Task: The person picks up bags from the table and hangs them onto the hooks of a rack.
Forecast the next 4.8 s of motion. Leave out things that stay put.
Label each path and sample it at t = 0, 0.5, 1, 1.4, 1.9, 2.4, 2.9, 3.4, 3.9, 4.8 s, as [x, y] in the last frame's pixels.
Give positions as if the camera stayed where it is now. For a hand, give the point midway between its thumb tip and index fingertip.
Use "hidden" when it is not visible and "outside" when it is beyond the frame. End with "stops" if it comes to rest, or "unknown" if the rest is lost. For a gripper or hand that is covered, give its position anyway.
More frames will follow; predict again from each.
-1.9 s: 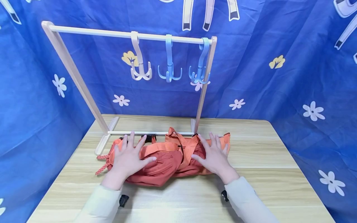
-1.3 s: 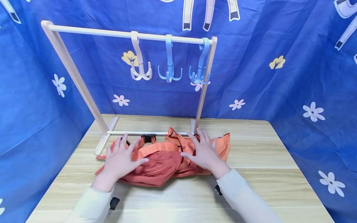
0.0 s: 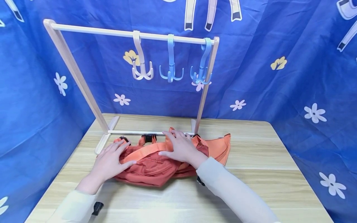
dark red waist bag with orange strap: [147, 167] [147, 167] [147, 167] [146, 169] [145, 169] [144, 169] [143, 169] [143, 168] [142, 169] [138, 171]
left hand: [122, 153] [121, 155] [120, 157] [120, 159] [119, 160] [118, 156] [115, 151] [114, 142] [115, 129] [113, 102]
right hand: [150, 142] [143, 142] [140, 142] [138, 144] [136, 148] [136, 149] [135, 146] [135, 139] [136, 129] [134, 110]

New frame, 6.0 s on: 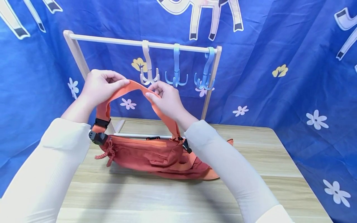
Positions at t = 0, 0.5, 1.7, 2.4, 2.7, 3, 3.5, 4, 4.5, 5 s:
dark red waist bag with orange strap: [143, 154] [145, 137] [147, 136] [147, 139] stops
left hand: [117, 80] [121, 70] [126, 66] [127, 72] [125, 75] [123, 77] [120, 79] [115, 82] [119, 94] [129, 112]
right hand: [137, 92] [138, 83] [139, 82] [139, 87] [139, 88] [140, 89] [141, 90] [149, 95] [158, 104] [170, 116]

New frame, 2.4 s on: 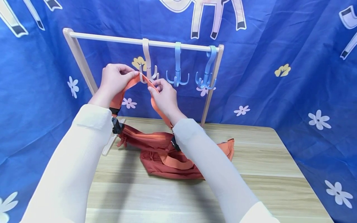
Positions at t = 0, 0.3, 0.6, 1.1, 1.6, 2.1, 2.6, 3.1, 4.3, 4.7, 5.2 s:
left hand: [127, 71] [125, 74] [124, 76] [121, 78] [115, 81] [120, 93] [130, 112] [141, 131] [170, 160] [172, 162] [169, 166]
right hand: [140, 86] [140, 87] [141, 88] [142, 90] [150, 94] [159, 103] [171, 116] [178, 127] [178, 153] [178, 160] [180, 168]

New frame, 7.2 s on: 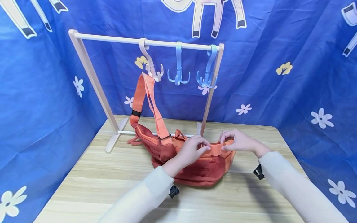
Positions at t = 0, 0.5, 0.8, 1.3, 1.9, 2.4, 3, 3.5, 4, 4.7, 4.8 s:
dark red waist bag with orange strap: [194, 169] [206, 183] [214, 184] [224, 180] [225, 171] [225, 157] [205, 156] [194, 146] [178, 146] [175, 143] [175, 143]
left hand: [201, 149] [212, 140] [219, 134] [226, 124] [234, 109] [230, 94] [201, 82] [183, 74] [166, 64] [159, 62] [159, 62]
right hand: [214, 148] [225, 141] [231, 136] [236, 125] [242, 109] [240, 93] [215, 83] [199, 75] [182, 67] [175, 64] [176, 64]

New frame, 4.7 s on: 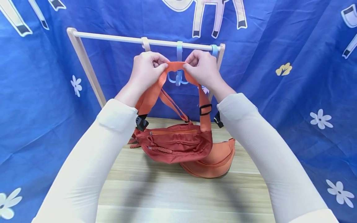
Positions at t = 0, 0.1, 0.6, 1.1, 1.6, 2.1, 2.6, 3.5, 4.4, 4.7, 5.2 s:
dark red waist bag with orange strap: [175, 144] [175, 144] [175, 145] [174, 146] [171, 148] [169, 149] stops
left hand: [159, 61] [159, 62] [159, 66] [158, 70] [157, 74] [158, 77] [157, 81] [150, 86] [164, 117] [174, 132] [192, 155]
right hand: [176, 64] [177, 64] [174, 69] [172, 75] [170, 79] [170, 81] [170, 85] [177, 94] [190, 113] [196, 120] [205, 131]

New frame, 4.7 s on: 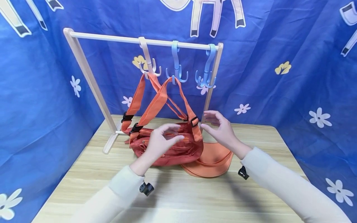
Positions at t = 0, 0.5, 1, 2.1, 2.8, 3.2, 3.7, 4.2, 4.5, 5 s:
light orange waist bag: [209, 160] [209, 160] [209, 160] [209, 160] [212, 158] [212, 159] [213, 161] [215, 164] [217, 167] [219, 174]
left hand: [172, 132] [191, 154] [206, 166] [207, 164] [206, 166] [207, 168] [210, 169] [214, 172] [218, 171] [223, 169]
right hand: [194, 119] [204, 130] [209, 141] [211, 156] [212, 163] [213, 165] [215, 166] [220, 167] [224, 167] [231, 164]

